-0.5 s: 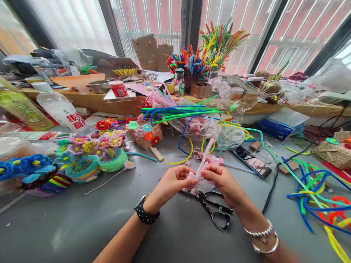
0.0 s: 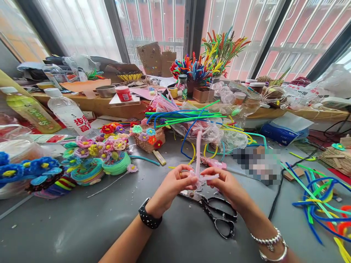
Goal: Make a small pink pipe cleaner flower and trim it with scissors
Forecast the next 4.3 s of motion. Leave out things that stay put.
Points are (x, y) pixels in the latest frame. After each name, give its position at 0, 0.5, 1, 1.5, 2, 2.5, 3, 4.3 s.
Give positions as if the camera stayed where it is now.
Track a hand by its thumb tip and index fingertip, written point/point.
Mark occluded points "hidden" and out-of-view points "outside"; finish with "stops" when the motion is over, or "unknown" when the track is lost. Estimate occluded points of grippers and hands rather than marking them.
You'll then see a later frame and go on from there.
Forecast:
left hand: (198, 179)/(193, 172) (199, 177)/(194, 171) (196, 172)/(190, 169) (199, 176)/(192, 170) (196, 174)/(191, 170) (196, 175)/(191, 173) (197, 184)/(199, 182) (199, 190)/(205, 192)
right hand: (205, 178)/(201, 176) (207, 170)/(207, 172) (206, 181)/(200, 182) (205, 183)/(198, 184) (204, 173)/(202, 183) (207, 184)/(198, 181) (200, 178)/(201, 185) (200, 183)/(203, 189)

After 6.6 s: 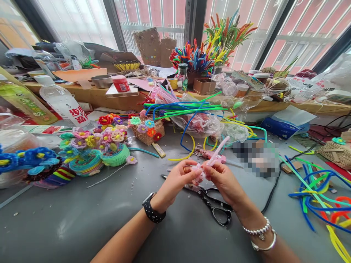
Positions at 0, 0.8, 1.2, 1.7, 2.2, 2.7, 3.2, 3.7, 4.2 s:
pink pipe cleaner flower: (200, 172) (198, 170) (199, 171) (198, 169) (199, 171) (198, 164) (199, 169) stops
left hand: (201, 171)/(199, 166) (201, 173)/(201, 174) (197, 167)/(201, 170) (200, 169)/(196, 168) (200, 168)/(201, 172) (194, 163)/(195, 167) (196, 166)/(197, 168) (196, 164)/(197, 167) (196, 167)/(197, 167)
right hand: (205, 167)/(202, 170) (211, 162)/(206, 156) (206, 166)/(206, 167) (211, 160)/(204, 167) (204, 167)/(203, 170) (207, 165)/(206, 159) (206, 165)/(208, 163) (206, 173)/(197, 169) (206, 171)/(200, 167)

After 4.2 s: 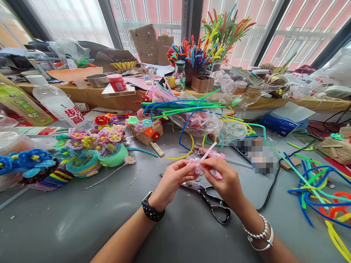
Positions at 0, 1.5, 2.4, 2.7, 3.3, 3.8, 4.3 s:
pink pipe cleaner flower: (196, 167) (176, 152) (178, 159) (175, 159) (178, 160) (183, 159) (183, 154)
small silver scissors: hidden (193, 174) (199, 165) (195, 171) (192, 173) (211, 168) (204, 166)
left hand: (195, 165)/(196, 166) (179, 154)/(180, 150) (183, 160)/(177, 163) (181, 159)/(176, 162) (183, 162)/(180, 161) (187, 161)/(186, 158) (188, 161)/(190, 156)
right hand: (205, 170)/(199, 166) (201, 174)/(201, 174) (201, 169)/(200, 172) (192, 179)/(199, 182) (190, 182)/(195, 175) (206, 169)/(210, 163) (199, 174)/(202, 175)

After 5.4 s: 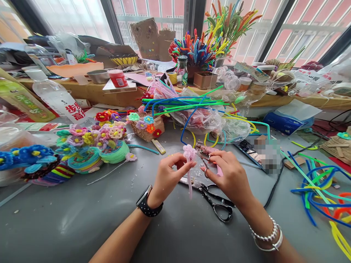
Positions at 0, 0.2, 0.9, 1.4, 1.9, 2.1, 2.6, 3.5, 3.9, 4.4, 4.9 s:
pink pipe cleaner flower: (189, 153) (189, 154) (189, 154) (188, 153) (183, 149) (181, 151) (188, 159) (198, 165) (198, 165) (197, 165) (198, 168)
small silver scissors: (204, 164) (204, 164) (204, 163) (206, 162) (201, 169) (200, 175) stops
left hand: (195, 164)/(190, 169) (195, 165)/(190, 168) (194, 163)/(191, 166) (193, 161)/(189, 166) (189, 156)/(189, 158) (189, 157)/(189, 155) (188, 154)/(192, 160) (199, 167)/(196, 167) (196, 162)/(197, 163) (198, 166)/(197, 165) (199, 167)/(198, 168)
right hand: (204, 168)/(208, 163) (204, 168)/(208, 163) (205, 167)/(208, 166) (207, 164)/(208, 167) (208, 166)/(206, 169) (204, 165)/(203, 159) (212, 161)/(209, 158) (207, 166)/(207, 163) (208, 169)/(201, 167) (207, 169)/(200, 166) (204, 168)/(204, 170)

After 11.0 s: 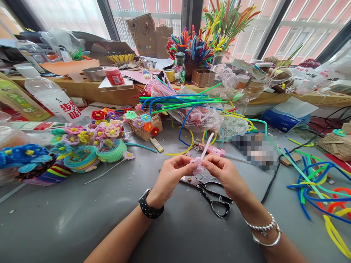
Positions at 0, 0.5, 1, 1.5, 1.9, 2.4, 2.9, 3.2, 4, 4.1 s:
pink pipe cleaner flower: (198, 164) (197, 164) (196, 162) (196, 165) (192, 159) (178, 148) (169, 145) (169, 143) (179, 149) (181, 150)
small silver scissors: (198, 175) (198, 175) (198, 175) (198, 175) (198, 175) (192, 172) (193, 171) (195, 167) (203, 159) (200, 162)
left hand: (197, 164)/(195, 164) (196, 163)/(196, 159) (194, 160)/(193, 163) (199, 167)/(198, 169) (193, 162)/(191, 163) (180, 150)/(180, 148) (172, 145)/(171, 143) (172, 145)/(171, 143) (181, 151)/(179, 150) (182, 152)/(179, 151)
right hand: (202, 162)/(205, 168) (202, 162)/(199, 165) (201, 160)/(203, 166) (201, 163)/(200, 168) (202, 158)/(199, 166) (203, 173)/(200, 174) (204, 173)/(201, 174) (203, 171)/(201, 171) (197, 163)/(196, 173) (194, 168)/(195, 176)

